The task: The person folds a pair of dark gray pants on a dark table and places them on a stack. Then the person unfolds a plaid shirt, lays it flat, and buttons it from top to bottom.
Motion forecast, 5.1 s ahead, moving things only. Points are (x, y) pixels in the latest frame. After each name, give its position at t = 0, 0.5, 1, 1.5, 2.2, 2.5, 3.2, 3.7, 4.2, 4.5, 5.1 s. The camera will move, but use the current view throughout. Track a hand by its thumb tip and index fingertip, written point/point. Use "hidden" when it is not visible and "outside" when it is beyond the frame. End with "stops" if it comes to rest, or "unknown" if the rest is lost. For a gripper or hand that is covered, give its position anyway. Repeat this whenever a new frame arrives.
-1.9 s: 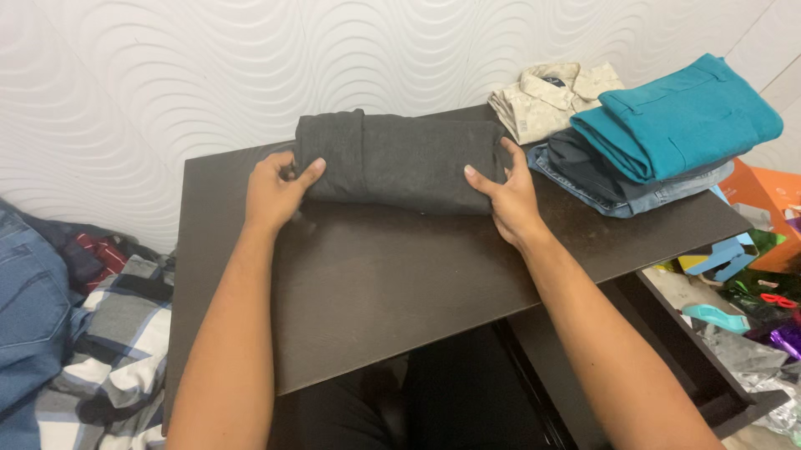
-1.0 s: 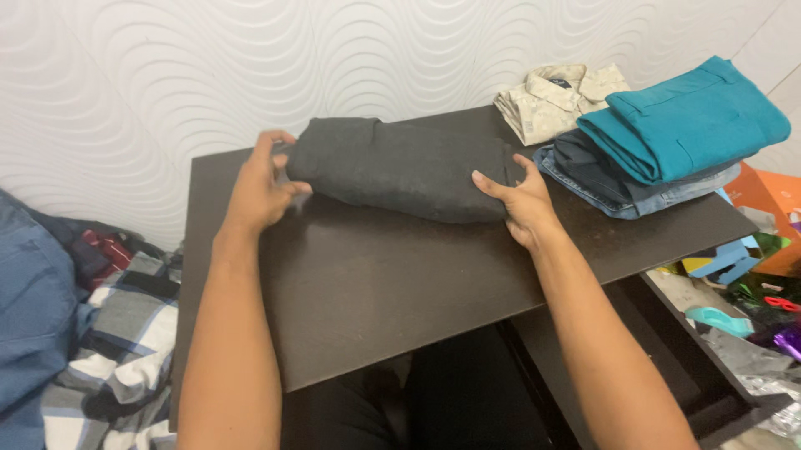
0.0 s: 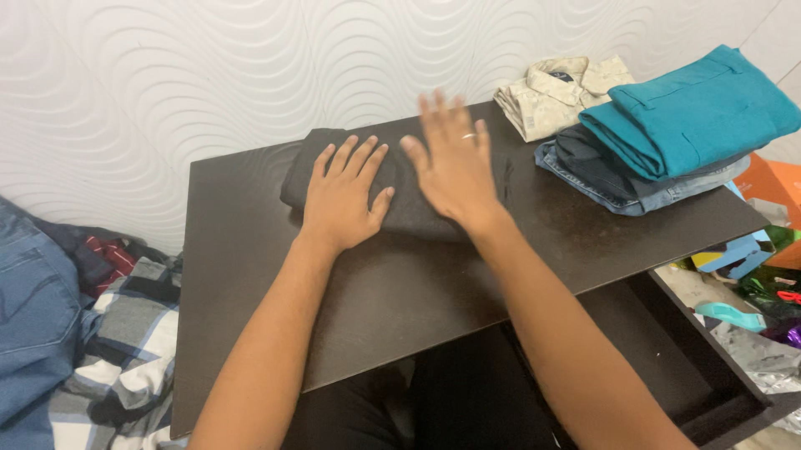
dark gray pants: (398, 185) (378, 190) (390, 190) (395, 192) (397, 234) (405, 238) (419, 254) (447, 150) (447, 184) (442, 188) (441, 189)
left hand: (386, 192)/(380, 147) (320, 175)/(297, 167) (416, 182)/(409, 162) (360, 145)/(339, 141) (351, 208)/(330, 185) (356, 222)/(332, 179) (369, 228)/(368, 194) (383, 187)/(380, 151) (387, 152)/(371, 152) (383, 180)/(349, 184) (364, 160)/(358, 166)
right hand: (408, 143)/(426, 98) (406, 180)/(427, 153) (417, 191)/(426, 156) (429, 212)/(438, 173) (444, 251)/(441, 189) (456, 257)/(441, 189) (473, 261)/(463, 204) (500, 153)/(487, 128) (505, 202)/(508, 173) (502, 175)/(512, 171) (515, 178)/(512, 170)

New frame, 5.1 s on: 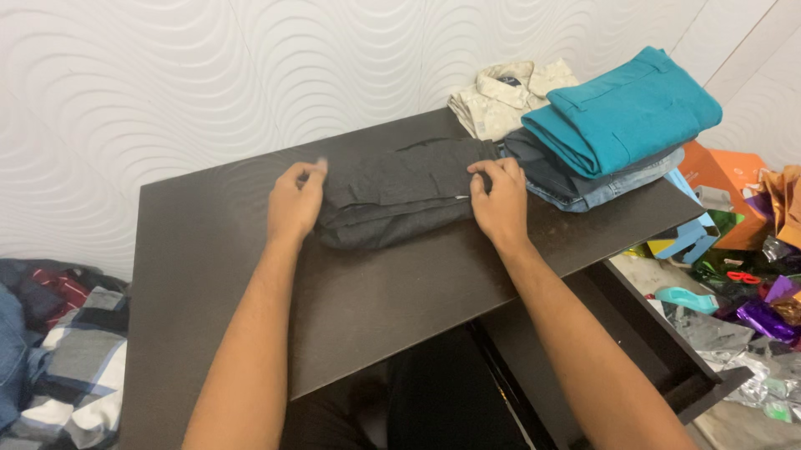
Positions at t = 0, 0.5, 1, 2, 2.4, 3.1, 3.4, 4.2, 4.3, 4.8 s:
dark gray pants: (403, 193) (406, 190) (408, 189) (413, 191) (605, 98) (620, 120) (627, 117) stops
dark wooden drawer: (611, 350) (611, 350) (611, 350) (611, 350) (611, 350) (611, 350) (602, 347) (563, 340) (561, 335) (548, 313)
left hand: (323, 168)/(318, 174) (330, 186)/(307, 171) (342, 182)/(289, 176) (321, 179)/(296, 138) (505, 104)/(453, 92) (563, 124)/(512, 122) (704, 412)/(703, 395) (616, 411)/(654, 383) (614, 408)/(653, 381) (591, 367)/(605, 351)
right hand: (475, 177)/(471, 170) (483, 180)/(479, 171) (472, 181)/(525, 165) (495, 177)/(522, 154) (723, 32)/(755, 0) (711, 90)/(730, 82) (726, 77)/(757, 52) (659, 101)/(661, 83) (658, 103)/(660, 85) (658, 106)/(658, 93)

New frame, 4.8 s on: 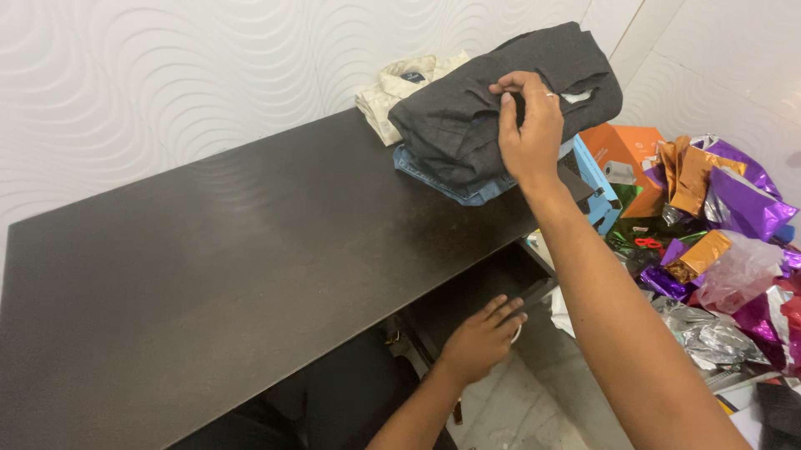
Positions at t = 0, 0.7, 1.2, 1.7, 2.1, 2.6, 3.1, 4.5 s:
dark wooden drawer: (473, 297) (478, 288) (462, 291) (447, 276) stops
gray, white and black plaid shirt: outside outside outside outside outside outside outside (109, 218)
left hand: (498, 345)/(511, 328) (483, 322)/(489, 317) (489, 317)/(494, 314) (319, 256)/(322, 253) (115, 302)/(103, 282) (22, 322)/(10, 300) (20, 394)/outside (179, 194)/(146, 180)
right hand: (509, 95)/(506, 83) (510, 100)/(507, 88) (504, 96)/(497, 81) (262, 162)/(247, 161) (80, 269)/(68, 253) outside outside (222, 168)/(221, 153)

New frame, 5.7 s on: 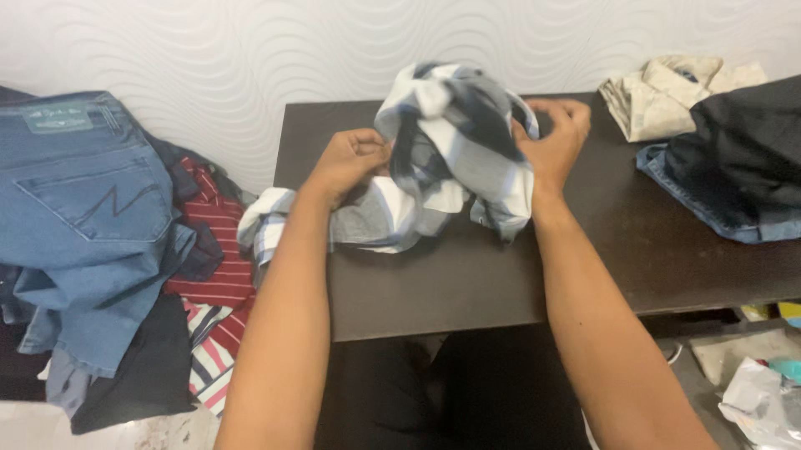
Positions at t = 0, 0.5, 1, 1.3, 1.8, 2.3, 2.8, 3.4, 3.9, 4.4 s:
gray, white and black plaid shirt: (432, 156) (416, 149) (452, 181) (443, 179) (422, 182) (418, 159) (421, 127) (439, 137) (434, 138) (446, 146)
left hand: (395, 149)/(392, 151) (368, 87)/(378, 91) (400, 134)/(408, 131) (393, 151)/(381, 143) (371, 99)/(370, 99) (352, 116)/(308, 94) (368, 92)/(369, 67) (430, 127)/(400, 93) (371, 110)/(376, 57) (419, 142)/(416, 110)
right hand: (505, 113)/(527, 106) (460, 162)/(469, 119) (554, 94)/(561, 76) (567, 90)/(550, 100) (511, 115)/(512, 115) (535, 107)/(545, 102) (429, 164)/(462, 103) (463, 130)/(443, 113) (486, 126)/(474, 98) (494, 124)/(487, 91)

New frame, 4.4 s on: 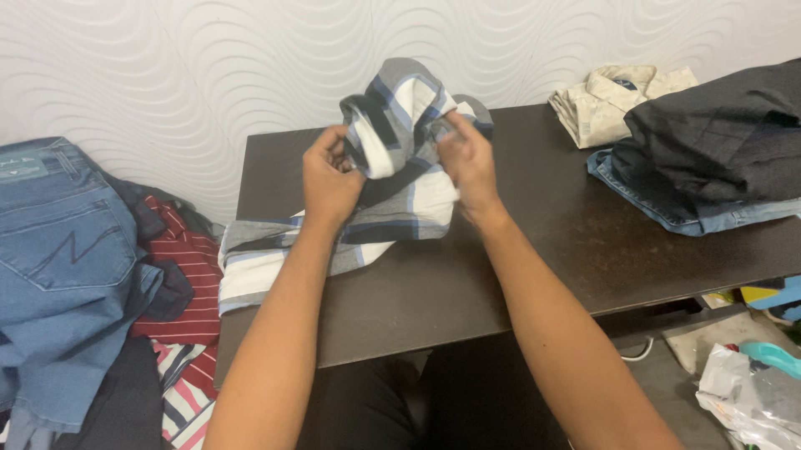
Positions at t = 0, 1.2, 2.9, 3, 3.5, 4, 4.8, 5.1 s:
gray, white and black plaid shirt: (388, 169) (391, 176) (326, 196) (328, 179) (358, 128) (412, 89) (404, 75) (405, 100)
left hand: (373, 164)/(367, 134) (352, 142)/(345, 141) unknown
right hand: (439, 144)/(432, 112) (439, 144)/(490, 112) (493, 184)/(411, 121) (491, 201)/(423, 145) outside outside outside outside

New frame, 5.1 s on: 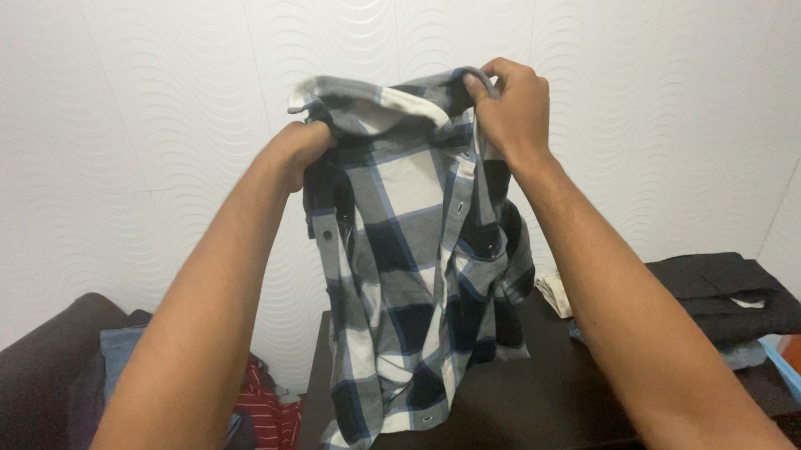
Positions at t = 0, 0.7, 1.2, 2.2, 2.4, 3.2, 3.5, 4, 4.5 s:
gray, white and black plaid shirt: (413, 250) (399, 223) (388, 226) (415, 271) (421, 291) (404, 291) (411, 272) (429, 280) (425, 255)
left hand: (331, 140)/(340, 142) (311, 107)/(336, 83) (325, 92)/(322, 64) (314, 112)/(302, 134) (321, 152)/(316, 172) (327, 182)/(310, 181) (322, 153)/(294, 160) (326, 137)/(317, 152) (298, 127)/(315, 140)
right hand: (470, 81)/(475, 90) (499, 103)/(481, 91) (505, 72)/(494, 64) (516, 130)/(508, 121) (509, 169)/(505, 151) (527, 162)/(516, 149) (525, 136)/(531, 130) (538, 114)/(530, 116) (546, 153)/(527, 144)

